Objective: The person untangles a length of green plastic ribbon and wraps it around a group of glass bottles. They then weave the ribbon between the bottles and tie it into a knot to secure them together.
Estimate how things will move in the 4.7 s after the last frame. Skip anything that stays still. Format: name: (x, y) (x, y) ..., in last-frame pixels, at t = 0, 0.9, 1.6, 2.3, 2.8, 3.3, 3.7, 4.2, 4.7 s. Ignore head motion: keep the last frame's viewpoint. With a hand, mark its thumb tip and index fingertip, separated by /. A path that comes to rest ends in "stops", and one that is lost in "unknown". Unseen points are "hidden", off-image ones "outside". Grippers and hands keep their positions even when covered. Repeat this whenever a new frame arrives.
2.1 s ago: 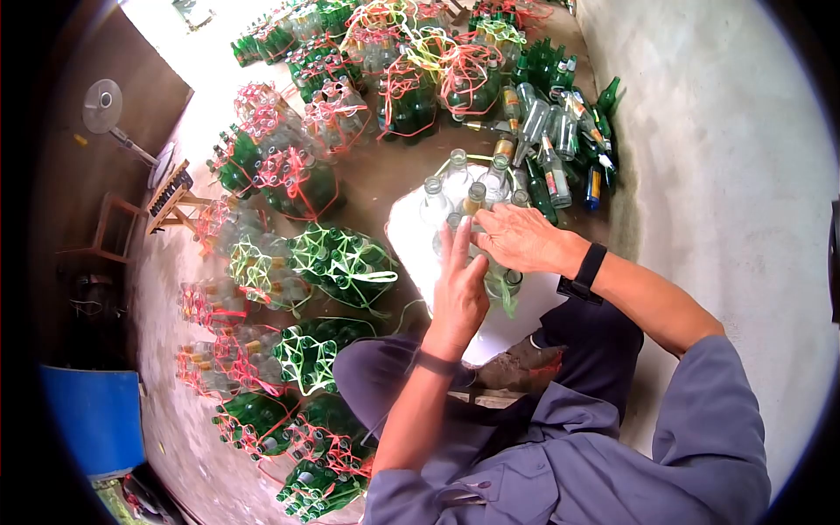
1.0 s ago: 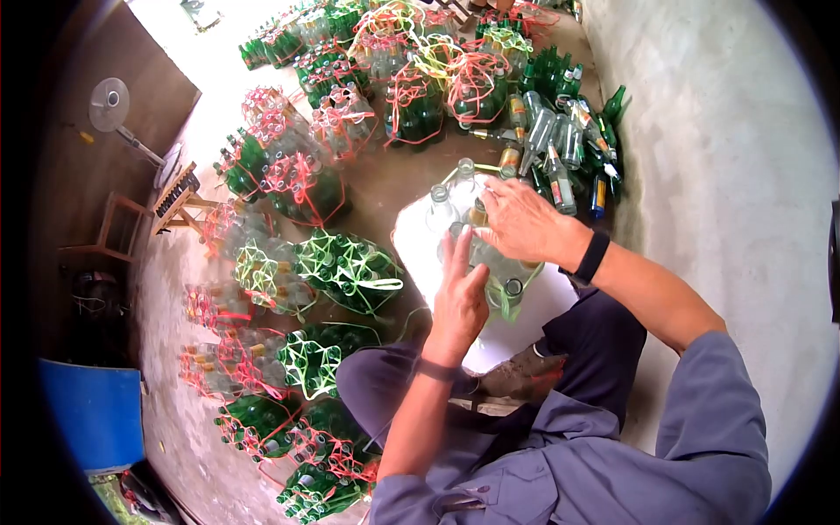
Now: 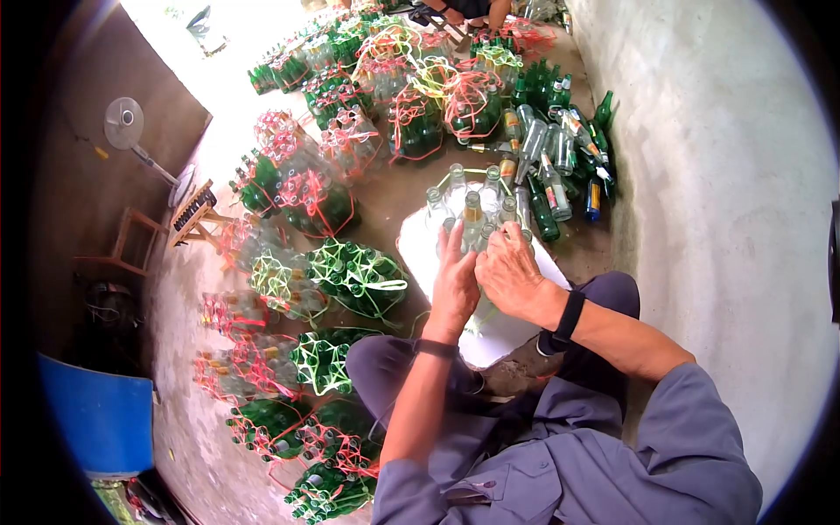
light green plastic ribbon: (476, 257) (495, 264) (515, 266) (521, 261) (522, 252) (523, 253) (521, 250) (513, 257) (510, 254)
left hand: (475, 261)/(481, 251) (471, 263)/(478, 258) (476, 268)/(483, 257) (508, 280)/(510, 250) (523, 269)/(526, 243) (516, 269)/(527, 244) (520, 270)/(528, 243) (494, 248)/(504, 236) (486, 207)/(481, 206)
right hand: (491, 267)/(492, 256) (511, 255)/(518, 257) (524, 262)/(531, 267) (516, 262)/(517, 267) (511, 260)/(519, 269) (509, 258)/(520, 271) (509, 257)/(524, 278) (520, 256)/(523, 275) (526, 263)/(526, 282)

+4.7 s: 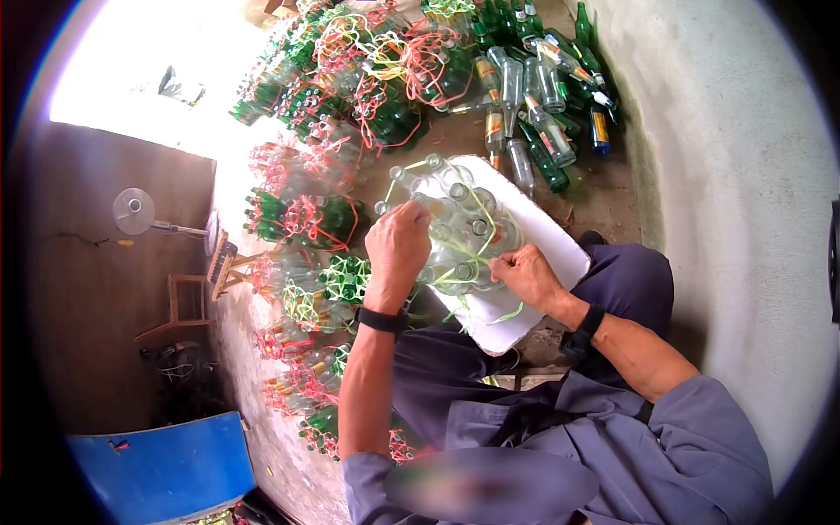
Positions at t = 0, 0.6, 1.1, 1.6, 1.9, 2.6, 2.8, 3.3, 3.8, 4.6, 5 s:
light green plastic ribbon: (470, 256) (476, 257) (485, 262) (491, 276) (492, 274) (491, 269) (491, 261) (482, 271) (489, 270) (490, 245) (494, 242)
left hand: (426, 214)/(423, 214) (425, 229)/(430, 222) (482, 275)/(467, 236) (477, 273)/(462, 236) (477, 270)/(463, 233) (558, 343)/(553, 338) (570, 391)/(561, 380) (516, 281)/(533, 282) (556, 312)/(561, 316) (484, 260)/(464, 224) (479, 257)/(468, 224)
right hand: (493, 260)/(502, 277) (507, 263)/(526, 275) (510, 270)/(529, 284) (518, 289)/(537, 304) (521, 293)/(537, 308) (540, 297)/(550, 315) (545, 283)/(556, 303) (541, 306)/(550, 320) (522, 286)/(534, 280) (493, 244)/(498, 254) (499, 242)/(504, 249)

